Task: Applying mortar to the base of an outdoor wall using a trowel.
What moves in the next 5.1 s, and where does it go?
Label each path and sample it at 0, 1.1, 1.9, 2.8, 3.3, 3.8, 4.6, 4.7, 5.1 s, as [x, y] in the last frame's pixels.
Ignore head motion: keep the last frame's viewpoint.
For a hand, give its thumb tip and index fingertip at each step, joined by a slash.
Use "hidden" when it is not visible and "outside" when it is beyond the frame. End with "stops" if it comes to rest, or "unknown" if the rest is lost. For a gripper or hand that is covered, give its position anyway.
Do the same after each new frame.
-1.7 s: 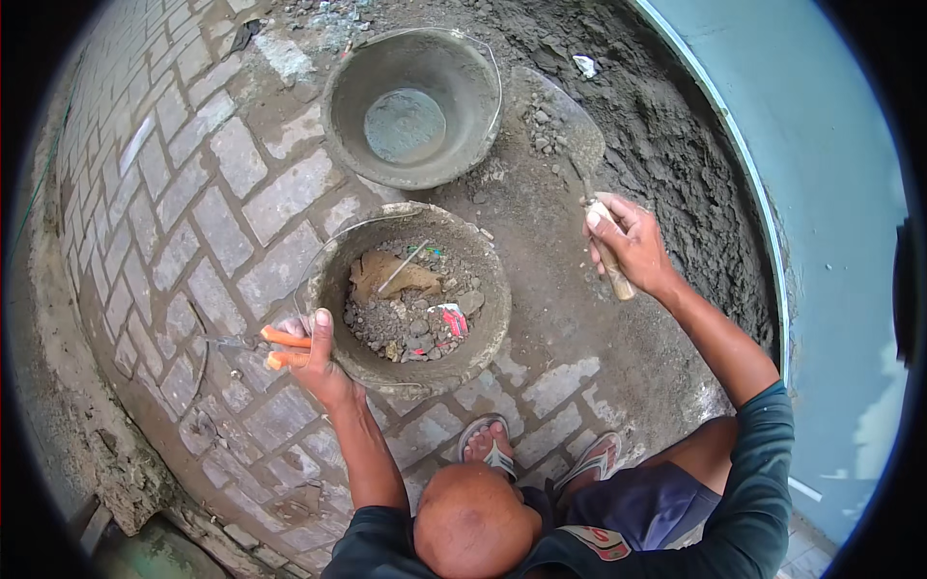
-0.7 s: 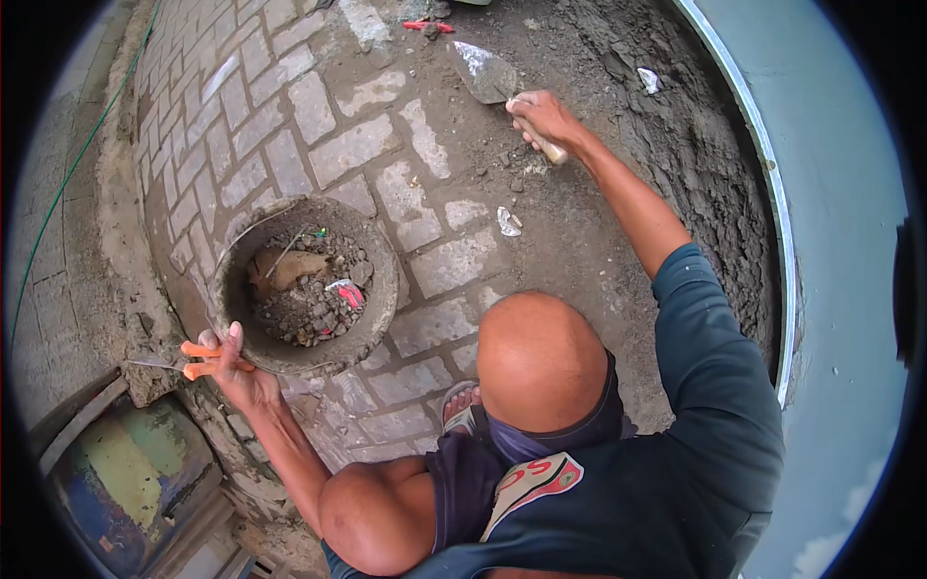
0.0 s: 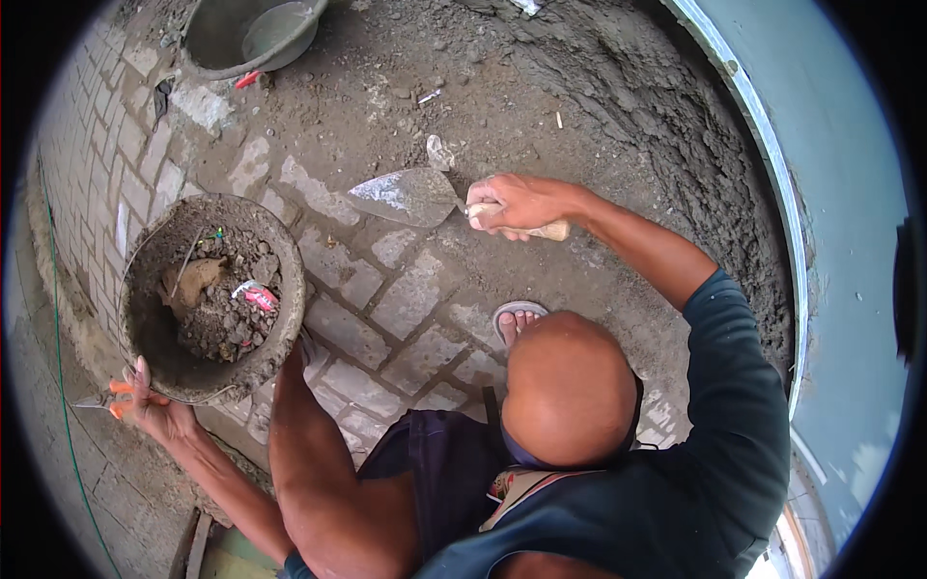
wooden-handled trowel: [442, 203] [449, 187] [635, 437] [667, 367] [638, 315] [575, 230] [523, 236] [527, 264] [363, 104]
orange-handled pliers: [110, 401] hidden hidden hidden hidden [103, 52] hidden hidden [105, 85]
mortar-crusted bucket of rubble: [213, 298] [172, 184] stops
empty grey bucket: [253, 32] [253, 32] [253, 32] [253, 32] [253, 32] [253, 32] outside outside [151, 7]
crumpled white plastic scrap: [439, 152] [439, 152] [439, 152] [439, 152] [439, 152] [439, 152] [439, 152] [439, 152] [375, 47]
left hand: [140, 364]/[132, 353] [204, 139]/[218, 134] [185, 132]/[199, 124] [115, 157]/[124, 154] [38, 212]/[51, 204] [130, 58]/[125, 51] [127, 19]/[125, 21] [126, 26]/[127, 26] [124, 71]/[134, 75]
right hand: [477, 224]/[484, 219] [425, 216]/[439, 225] [613, 444]/[612, 446] [655, 381]/[648, 385] [623, 322]/[618, 329] [553, 238]/[560, 245] [497, 263]/[514, 274] [494, 274]/[501, 288] [328, 114]/[337, 127]

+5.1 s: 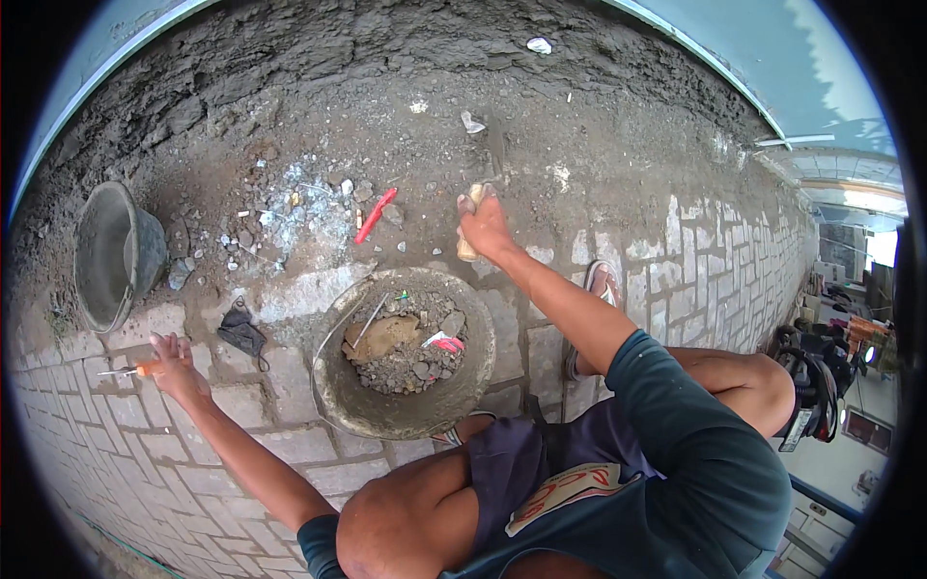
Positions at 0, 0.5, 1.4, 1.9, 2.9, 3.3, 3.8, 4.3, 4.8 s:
wooden-handled trowel: [490, 171] [512, 130] [481, 135] [401, 135] [388, 237] [396, 218] [382, 240] [382, 250] [282, 217]
orange-handled pliers: [139, 371] [271, 410] [165, 466] [158, 458] [160, 452] [163, 443] [165, 455] [171, 446] [172, 450]
mortar-crusted bucket of rubble: [404, 352] [402, 348] [219, 366] [220, 359] [216, 370] stops
long red wrapper: [375, 214] [375, 214] [375, 214] [375, 214] [326, 222] [254, 306] stops
left hand: [155, 336]/[163, 337] [319, 387]/[282, 378] [170, 431]/[173, 428] [164, 420]/[175, 416] [168, 410]/[179, 426] [170, 400]/[178, 421] [175, 413]/[184, 431] [179, 409]/[171, 421] [179, 411]/[173, 421]
right hand: [468, 197]/[475, 203] [490, 146]/[494, 155] [444, 157]/[454, 161] [387, 176]/[400, 165] [394, 248]/[392, 261] [399, 270]/[402, 265] [385, 251]/[386, 267] [389, 257]/[392, 273] [291, 217]/[300, 234]

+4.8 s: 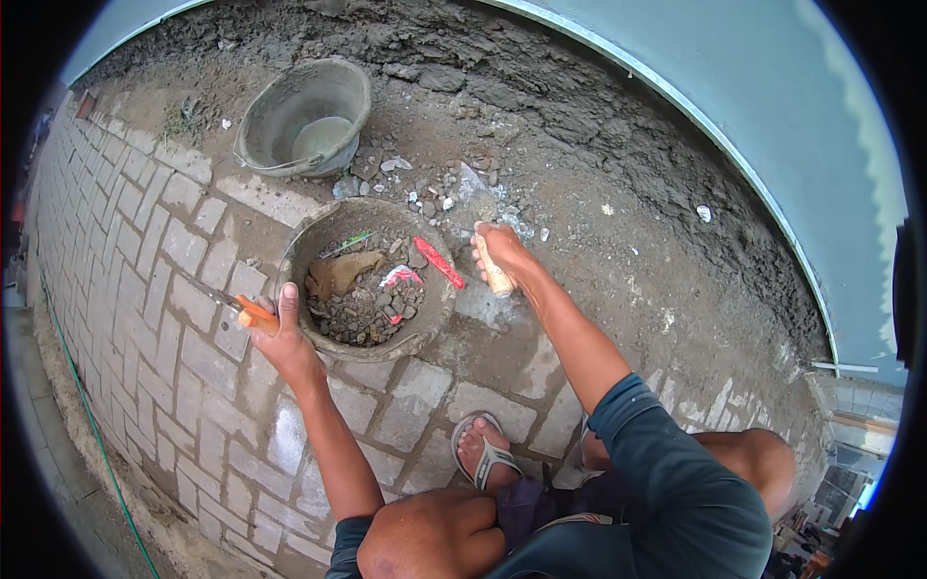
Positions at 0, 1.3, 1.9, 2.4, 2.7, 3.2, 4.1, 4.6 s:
wooden-handled trowel: [477, 217] [570, 244] [585, 268] [576, 264] [531, 287] [524, 279] [516, 275] [507, 272]
orange-handled pliers: [240, 307] [223, 327] [228, 335] [234, 336] [233, 337] [233, 336] [234, 348] [231, 350]
mortar-crusted bucket of rubble: [366, 279] [350, 289] [351, 298] [357, 294] [357, 295] [357, 295] [354, 300] [350, 304]
left hand: [288, 283]/[262, 286] [272, 306]/[237, 311] [279, 315]/[240, 325] [268, 314]/[271, 339] [274, 315]/[270, 341] [275, 315]/[276, 340] [273, 328]/[266, 335] [272, 332]/[244, 342]
right hand: [484, 222]/[481, 240] [573, 246]/[570, 261] [584, 280]/[585, 297] [593, 285]/[585, 295] [550, 297]/[546, 314] [557, 271]/[547, 290] [545, 269]/[539, 286] [528, 264]/[520, 283]

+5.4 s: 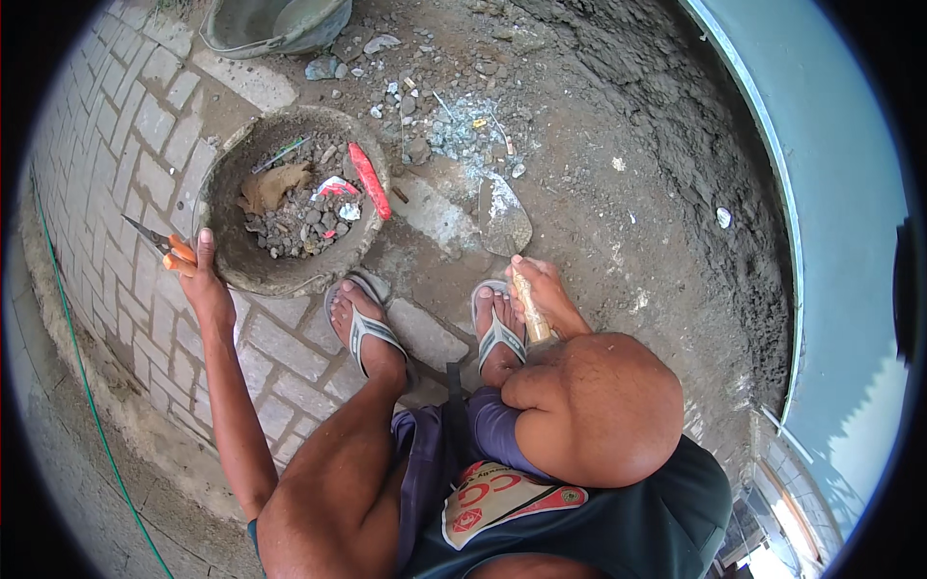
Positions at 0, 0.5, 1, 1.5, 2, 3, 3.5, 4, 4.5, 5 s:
wooden-handled trowel: [510, 237] [532, 218] [534, 146] [572, 204] [544, 152] [555, 202] [500, 147] [537, 230] [503, 173] [408, 158]
orange-handled pliers: [167, 248] [166, 247] [160, 245] [160, 247] [155, 235] [157, 247] [160, 232] [160, 234] [160, 231] [167, 221]
mortar-crusted bucket of rubble: [293, 201] [286, 200] [287, 195] [285, 201] [288, 193] [284, 202] [303, 189] [300, 191] [304, 190] [308, 184]
left hand: [203, 229]/[207, 233] [202, 229]/[191, 224] [200, 222]/[192, 215] [201, 225]/[191, 217] [198, 213]/[195, 207] [197, 225]/[194, 218] [207, 208]/[202, 207] [205, 213]/[197, 207] [204, 206]/[205, 214] [218, 199]/[190, 199]
right hand: [516, 253]/[510, 269] [538, 238]/[535, 255] [530, 168]/[528, 185] [566, 221]/[565, 240] [542, 163]/[540, 182] [557, 218]/[551, 239] [506, 183]/[511, 198] [543, 249]/[541, 269] [493, 187]/[494, 210] [430, 194]/[449, 192]

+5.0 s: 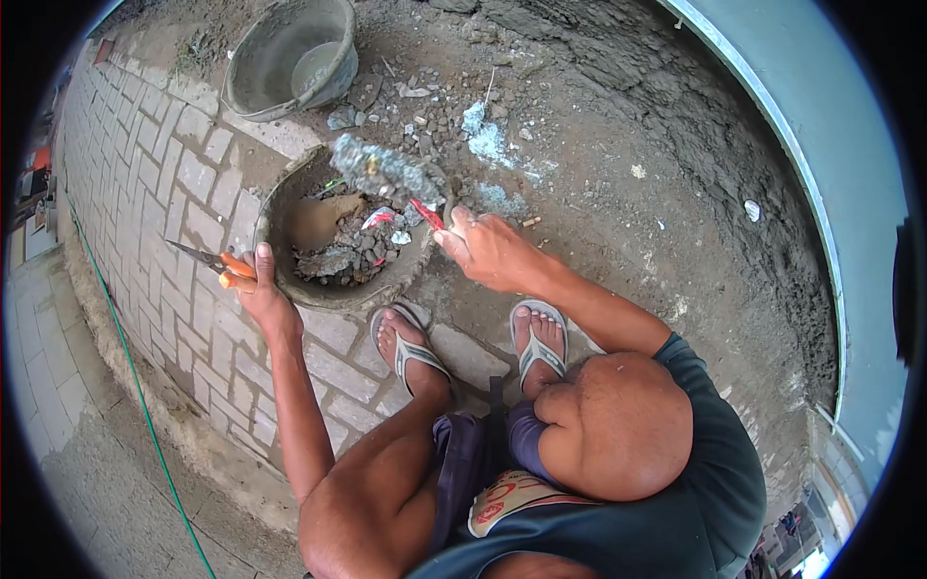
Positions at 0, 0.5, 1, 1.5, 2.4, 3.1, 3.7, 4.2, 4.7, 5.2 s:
wooden-handled trowel: [427, 195] [560, 222] [542, 122] [512, 114] [541, 136] [561, 133] [534, 182] [530, 206] [653, 262] [603, 217]
left hand: [264, 245]/[239, 244] [256, 257]/[231, 256] [257, 257]/[251, 265] [258, 256]/[256, 268] [253, 252]/[235, 253] [256, 256]/[236, 254] [257, 249]/[243, 243] [254, 251]/[229, 246] [246, 255]/[226, 253] [256, 244]/[254, 257]
right hand: [450, 227]/[470, 222] [564, 236]/[563, 258] [557, 165]/[569, 152] [531, 139]/[545, 134] [556, 165]/[568, 164] [573, 182]/[580, 187] [547, 233]/[557, 227] [549, 251]/[560, 250] [653, 276]/[648, 295] [610, 226]/[614, 247]

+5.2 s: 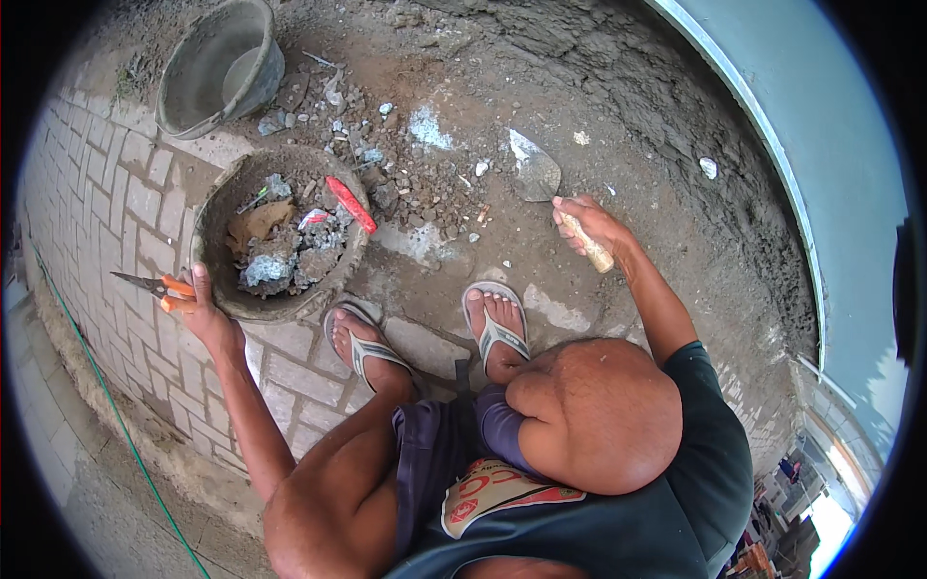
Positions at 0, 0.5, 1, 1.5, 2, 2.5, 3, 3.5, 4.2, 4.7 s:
wooden-handled trowel: [547, 188] [386, 188] [378, 215] [540, 217] [509, 250] [510, 252] [502, 260] [405, 182] [412, 259] [403, 237]
orange-handled pliers: [162, 288] [165, 290] [173, 299] stops
mortar-crusted bucket of rubble: [280, 233] [277, 235] [271, 248] stops
left hand: [198, 262]/[198, 276] [194, 266]/[195, 274] [193, 282]/[198, 273] stops
right hand: [556, 197]/[563, 218] [426, 233]/[442, 226] [416, 220]/[408, 204] [556, 251]/[553, 256] [524, 251]/[525, 274] [521, 253]/[527, 276] [517, 263]/[525, 287] [431, 231]/[448, 238] [430, 256]/[445, 275] [421, 235]/[435, 253]

